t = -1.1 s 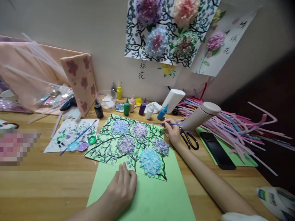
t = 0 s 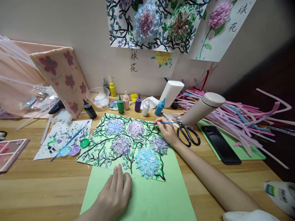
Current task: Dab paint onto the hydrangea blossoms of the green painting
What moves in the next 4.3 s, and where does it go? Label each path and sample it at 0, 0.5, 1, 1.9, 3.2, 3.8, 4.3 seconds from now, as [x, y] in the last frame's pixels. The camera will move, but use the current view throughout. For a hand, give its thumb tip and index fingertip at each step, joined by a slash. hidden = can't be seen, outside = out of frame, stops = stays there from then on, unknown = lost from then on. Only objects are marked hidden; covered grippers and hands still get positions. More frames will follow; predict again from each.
thin blue paintbrush: [163, 123] [165, 123] [164, 123] [164, 123] [74, 140] [163, 115] [161, 118]
left hand: [128, 183]/[128, 175] [126, 184]/[127, 175] [127, 184]/[127, 175] [123, 183]/[127, 175] [123, 188]/[123, 177] [125, 184]/[127, 176] [122, 182]/[126, 175]
right hand: [158, 122]/[154, 123] [158, 122]/[154, 124] [158, 122]/[153, 123] [158, 122]/[153, 124] [64, 145]/[66, 153] [159, 113]/[153, 117] [156, 116]/[151, 118]

